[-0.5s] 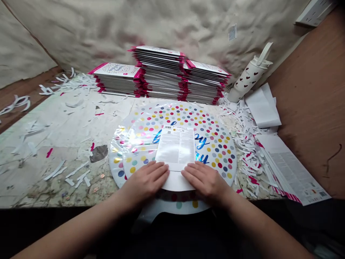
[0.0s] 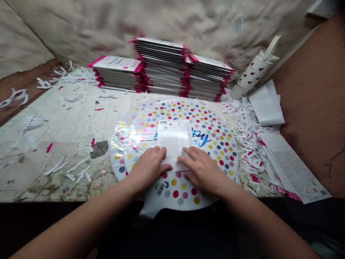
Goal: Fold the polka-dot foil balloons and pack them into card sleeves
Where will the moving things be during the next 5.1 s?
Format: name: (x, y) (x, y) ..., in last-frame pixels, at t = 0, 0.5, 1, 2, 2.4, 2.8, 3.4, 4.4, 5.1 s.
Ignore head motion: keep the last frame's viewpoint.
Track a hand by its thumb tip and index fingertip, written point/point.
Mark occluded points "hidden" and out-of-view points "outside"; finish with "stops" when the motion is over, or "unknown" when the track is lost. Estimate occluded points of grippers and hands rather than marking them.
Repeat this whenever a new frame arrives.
white and pink card sleeve: (175, 144) (173, 142) (182, 144) (63, 63) (111, 59) (114, 59) stops
polka-dot foil balloon: (179, 146) (179, 146) (179, 146) (179, 146) (179, 146) (181, 144) (181, 143) (182, 122) (177, 123)
left hand: (169, 163)/(166, 159) (169, 161)/(169, 166) (171, 162)/(173, 166) (68, 80)/(76, 66) (124, 66)/(127, 55) (175, 199)/(180, 199) (160, 178)/(170, 171) (137, 119)/(137, 125) (160, 156)/(161, 139)
right hand: (188, 168)/(181, 158) (180, 173)/(172, 162) (182, 168)/(174, 159) (205, 135)/(206, 119) (203, 184)/(196, 171) (211, 187)/(196, 178) (194, 175)/(187, 176) (230, 127)/(226, 133) (187, 146)/(190, 131)

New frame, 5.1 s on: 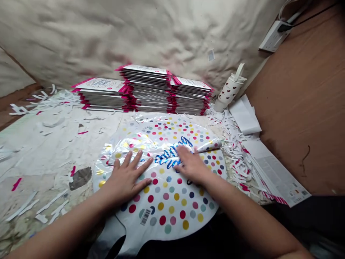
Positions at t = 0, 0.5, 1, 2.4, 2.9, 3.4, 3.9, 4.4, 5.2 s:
polka-dot foil balloon: (167, 140) (166, 140) (146, 139) (166, 183) (161, 168) (160, 165) (166, 171) (173, 194) (156, 164)
left hand: (150, 179)/(151, 159) (181, 173)/(169, 152) unknown
right hand: (177, 165)/(179, 148) (202, 143)/(212, 132) (133, 173)/(116, 159) (186, 202)/(177, 201) (193, 167)/(197, 175) (185, 167)/(185, 157) (190, 197)/(185, 185) (189, 194)/(176, 187) (159, 170)/(157, 157)

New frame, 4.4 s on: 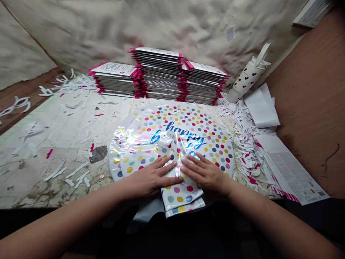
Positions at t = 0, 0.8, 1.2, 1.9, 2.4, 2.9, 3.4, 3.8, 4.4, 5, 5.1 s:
polka-dot foil balloon: (179, 176) (164, 149) (169, 145) (183, 166) (191, 169) (212, 136) (188, 140) (189, 145) (183, 150) (180, 151) (179, 150)
white and pink card sleeve: (292, 169) (292, 169) (292, 169) (304, 170) (196, 144) (197, 176) (174, 195) (179, 193) (175, 202) (174, 170) (186, 147)
left hand: (162, 184)/(181, 180) (161, 151)/(156, 154) (167, 145)/(161, 148) (169, 161)/(176, 152) (179, 156)/(185, 156) (190, 196)/(197, 191) (187, 166)/(176, 160) (186, 163)/(180, 164) (186, 172)/(182, 173) (167, 164)/(173, 158) (161, 160)/(155, 141)
right hand: (195, 178)/(183, 170) (167, 154)/(165, 142) (173, 152)/(173, 133) (264, 156)/(268, 140) (201, 171)/(195, 163) (215, 140)/(213, 135) (195, 142)/(194, 141) (202, 148)/(201, 147) (181, 142)/(180, 138) (199, 168)/(189, 152) (204, 160)/(199, 155)

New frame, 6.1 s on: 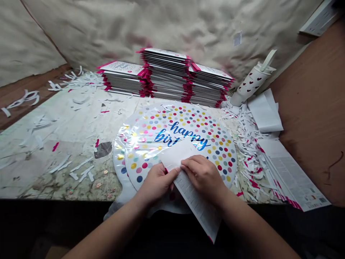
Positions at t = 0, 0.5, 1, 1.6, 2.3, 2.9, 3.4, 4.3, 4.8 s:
white and pink card sleeve: (194, 189) (195, 189) (197, 194) (173, 160) (175, 150) (175, 148) (183, 162) (91, 60) (123, 65)
left hand: (183, 169)/(176, 183) (184, 170)/(181, 184) (185, 172)/(183, 189) (162, 162)/(159, 142) (166, 168)/(161, 162) (166, 161)/(166, 161) (164, 158)/(165, 165) (96, 68)/(102, 63) (152, 96)/(156, 91)
right hand: (184, 168)/(180, 169) (190, 166)/(184, 168) (197, 167)/(192, 170) (196, 166)/(183, 157) (184, 177)/(172, 166) (180, 182)/(171, 174) (184, 177)/(176, 179) (209, 144)/(206, 137) (207, 197)/(196, 184)

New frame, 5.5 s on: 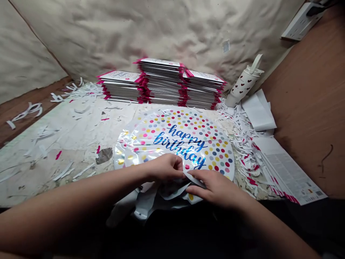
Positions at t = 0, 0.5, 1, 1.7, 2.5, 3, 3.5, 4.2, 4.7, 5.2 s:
polka-dot foil balloon: (181, 149) (179, 148) (177, 152) (178, 148) (173, 130) (176, 133) (173, 130) (153, 127) (199, 95) (177, 153)
left hand: (185, 179)/(181, 178) (143, 176)/(144, 179) (137, 180)/(154, 165) (130, 175)/(147, 170) (159, 162)/(157, 144) (165, 158)/(162, 142) (188, 163)/(178, 142) (127, 152)/(131, 154) (152, 164)/(146, 142) (127, 129)/(128, 132)
right hand: (191, 190)/(189, 182) (181, 193)/(181, 179) (184, 199)/(172, 188) (226, 183)/(215, 165) (212, 124)/(221, 119) (213, 150)/(217, 140) (207, 119)/(220, 108) (144, 153)/(140, 144) (213, 94)/(211, 95) (191, 172)/(182, 169)

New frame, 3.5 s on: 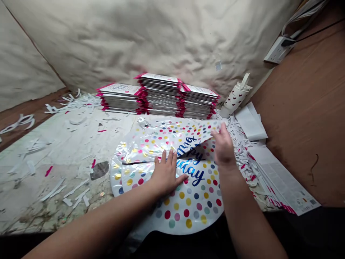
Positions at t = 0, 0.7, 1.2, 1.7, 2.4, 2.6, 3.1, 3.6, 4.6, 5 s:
polka-dot foil balloon: (172, 142) (152, 140) (201, 111) (177, 166) (174, 171) (173, 169) (172, 168) (172, 169) (168, 170) (172, 169)
left hand: (188, 176)/(177, 154) (126, 167)/(129, 167) (151, 178)/(145, 155) (127, 142)/(127, 145) (172, 147)/(176, 143) (192, 162)/(198, 153) (135, 134)/(134, 131) (141, 157)/(142, 152) (141, 136)/(141, 133) (192, 171)/(199, 155)
right hand: (205, 132)/(217, 121) (143, 167)/(139, 156) (210, 110)/(208, 110) (191, 185)/(182, 182) (193, 185)/(185, 185) (194, 185)/(186, 184) (199, 186)/(188, 181) (201, 192)/(186, 185) (193, 190)/(183, 191) (201, 188)/(198, 164)

